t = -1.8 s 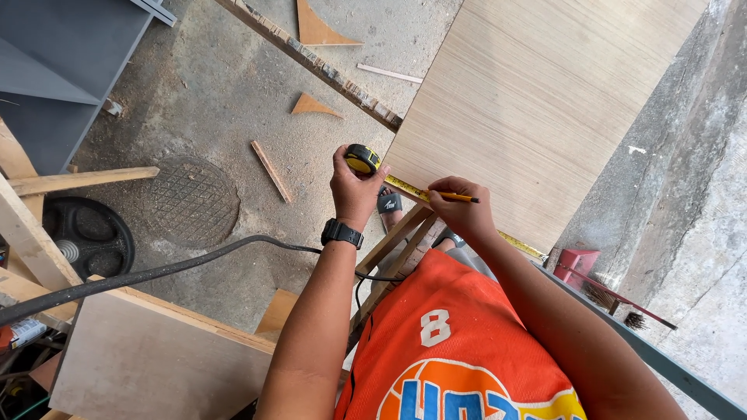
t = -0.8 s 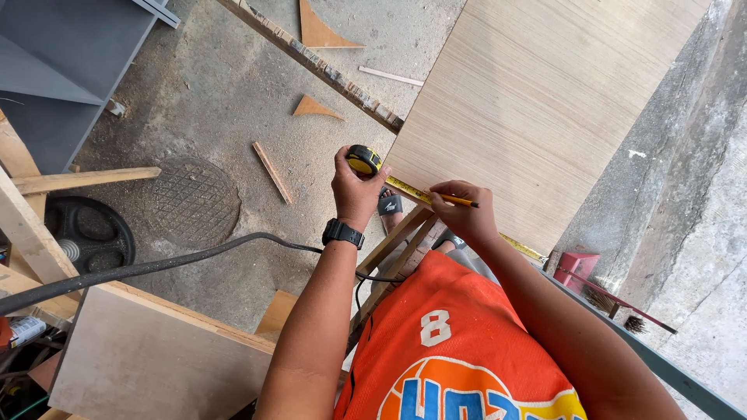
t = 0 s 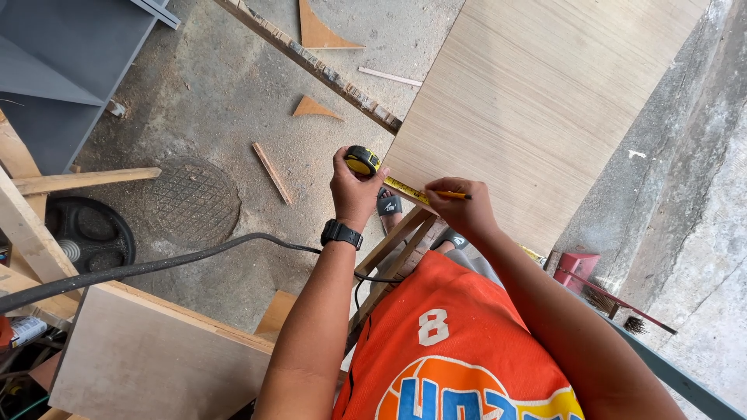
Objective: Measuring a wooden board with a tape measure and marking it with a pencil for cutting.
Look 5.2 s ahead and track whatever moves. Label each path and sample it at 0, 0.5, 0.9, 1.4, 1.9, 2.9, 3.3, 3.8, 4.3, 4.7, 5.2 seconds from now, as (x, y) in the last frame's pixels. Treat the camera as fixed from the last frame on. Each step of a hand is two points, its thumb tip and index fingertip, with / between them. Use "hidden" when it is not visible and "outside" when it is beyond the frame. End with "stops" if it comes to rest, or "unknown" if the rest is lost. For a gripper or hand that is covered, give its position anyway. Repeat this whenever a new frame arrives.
yellow and black tape measure: (362, 162) (362, 162) (357, 163) (311, 160) (334, 182) (440, 220) (403, 188) (401, 155) (404, 156) (391, 162) (367, 223)
yellow pencil: (449, 195) (563, 199) (579, 203) (530, 219) (547, 230) (730, 155) (726, 27) outside outside outside outside
light wood-grain board: (544, 102) (544, 102) (530, 94) (505, 103) (506, 92) stops
left hand: (390, 170)/(353, 150) (387, 170)/(349, 149) (387, 172)/(346, 151) (337, 167)/(297, 145) (353, 192)/(319, 171) (467, 201)/(422, 207) (425, 167)/(388, 180) (413, 134)/(386, 155) (411, 138)/(388, 159) (404, 135)/(382, 158) (376, 199)/(354, 223)
right hand: (430, 195)/(427, 189) (557, 175)/(562, 166) (571, 185)/(572, 189) (526, 208)/(523, 207) (534, 218)/(533, 213) (691, 145)/(690, 135) (680, 23)/(679, 18) outside outside outside outside

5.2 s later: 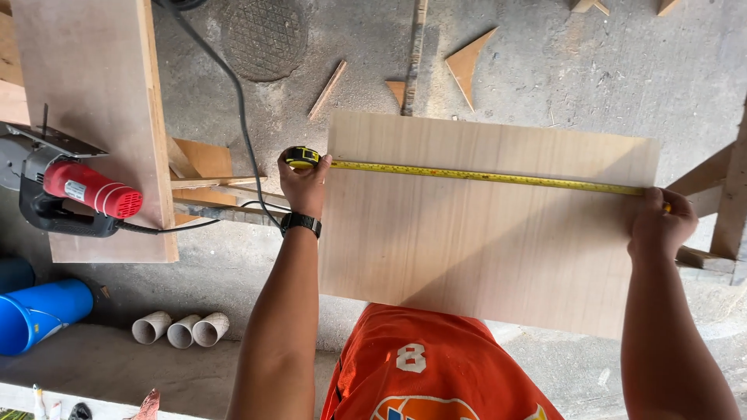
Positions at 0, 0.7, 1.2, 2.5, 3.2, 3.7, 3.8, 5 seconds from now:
yellow pencil: (666, 208) (665, 209) (666, 207) (673, 210) (669, 213) (669, 212) (669, 211) (456, 175)
right hand: (656, 190)/(651, 190) (659, 185)/(653, 192) (658, 184)/(654, 190) (655, 186)/(655, 192) (661, 189)/(652, 192) (661, 189)/(654, 193) (661, 188)/(654, 193) (451, 153)/(439, 147)

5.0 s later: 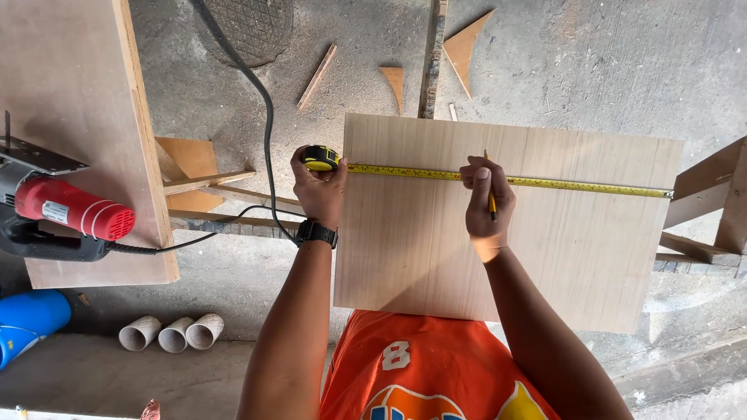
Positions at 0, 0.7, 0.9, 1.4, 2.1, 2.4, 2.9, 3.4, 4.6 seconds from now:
yellow pencil: (490, 192) (472, 184) (471, 184) (449, 167) (419, 159) (417, 154) (418, 153) (418, 152) (416, 158)
right hand: (486, 169)/(470, 162) (462, 162)/(453, 153) (452, 163)/(448, 154) (422, 168)/(419, 160) (401, 164)/(393, 160) stops

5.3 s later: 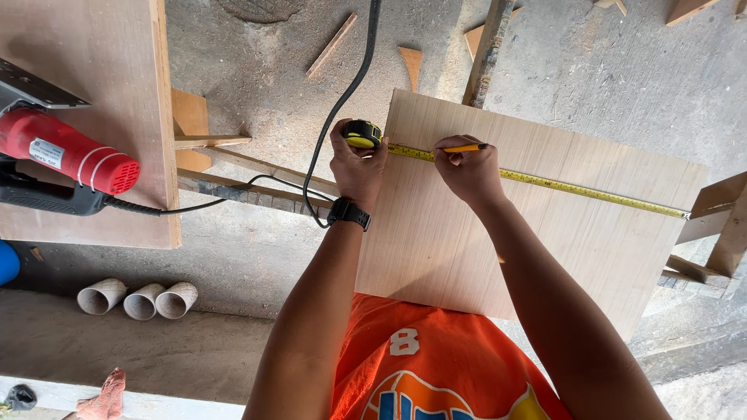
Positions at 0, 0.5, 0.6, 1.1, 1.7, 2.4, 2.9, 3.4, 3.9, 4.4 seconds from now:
yellow and black tape measure: (362, 134) (362, 134) (363, 134) (362, 141) (362, 142) (362, 142) (372, 149) (379, 201) (468, 281) (564, 353)
yellow pencil: (461, 148) (470, 151) (469, 153) (463, 152) (463, 148) (469, 146) (502, 207) (591, 275) (612, 342) (599, 389)
left hand: (383, 140)/(346, 121) (384, 139)/(346, 122) (385, 140)/(347, 121) (382, 148)/(346, 127) (382, 148)/(346, 129) (382, 149)/(346, 130) (393, 157)/(355, 133) (415, 209)/(371, 189) (508, 301)/(464, 278) (536, 366)/(533, 372)
right hand: (442, 151)/(436, 150) (451, 144)/(445, 141) (447, 148)/(440, 146) (441, 153)/(434, 150) (442, 152)/(434, 149) (447, 143)/(439, 134) (486, 197)/(487, 179) (581, 260)/(580, 254) (604, 321)/(595, 315) (589, 371)/(580, 371)

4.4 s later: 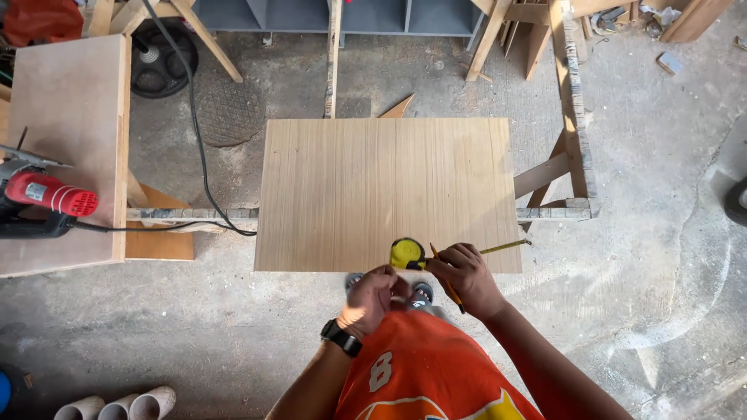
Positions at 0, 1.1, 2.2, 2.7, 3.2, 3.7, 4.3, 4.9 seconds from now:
yellow and black tape measure: (407, 254) (500, 305) (406, 323) (287, 355) (303, 342) (342, 287) (142, 360) outside
yellow pencil: (447, 280) (598, 305) (443, 265) (311, 302) (316, 285) (382, 238) (190, 267) outside
left hand: (391, 275)/(393, 285) (523, 280)/(529, 288) (392, 285)/(399, 282) (272, 320)/(283, 316) (293, 305)/(303, 302) (336, 250)/(345, 247) (123, 325)/(135, 317) outside
right hand: (431, 264)/(426, 268) (578, 292)/(575, 271) (430, 263)/(414, 261) (297, 306)/(288, 304) (299, 289)/(293, 283) (363, 241)/(355, 237) (173, 272)/(172, 275) outside

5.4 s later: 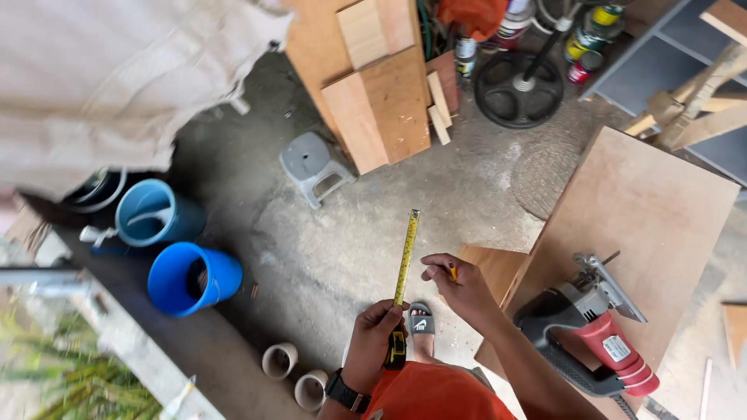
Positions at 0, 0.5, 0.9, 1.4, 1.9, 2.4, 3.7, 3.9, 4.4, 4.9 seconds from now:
yellow and black tape measure: (396, 348) (390, 202) (439, 141) (566, 74) (618, 57) (645, 50) (645, 56) (642, 55) (641, 44) (630, 45)
yellow pencil: (453, 272) (486, 179) (537, 142) (646, 84) (697, 79) (701, 109) (691, 120) (685, 118) (689, 96) (679, 82)
left hand: (400, 308)/(410, 310) (417, 182)/(424, 189) (468, 128)/(473, 137) (594, 67)/(592, 77) (653, 58)/(646, 72) (677, 70)/(665, 80) (673, 80)/(661, 84) (679, 78)/(662, 77) (676, 69)/(660, 71) (660, 67)/(649, 70)
right hand: (432, 268)/(422, 263) (470, 169)/(463, 163) (524, 127)/(518, 125) (634, 70)/(625, 69) (695, 62)/(679, 65) (701, 92)/(690, 89) (702, 105)/(687, 103) (693, 102)/(679, 101) (697, 76)/(682, 77) (679, 63)/(667, 63)

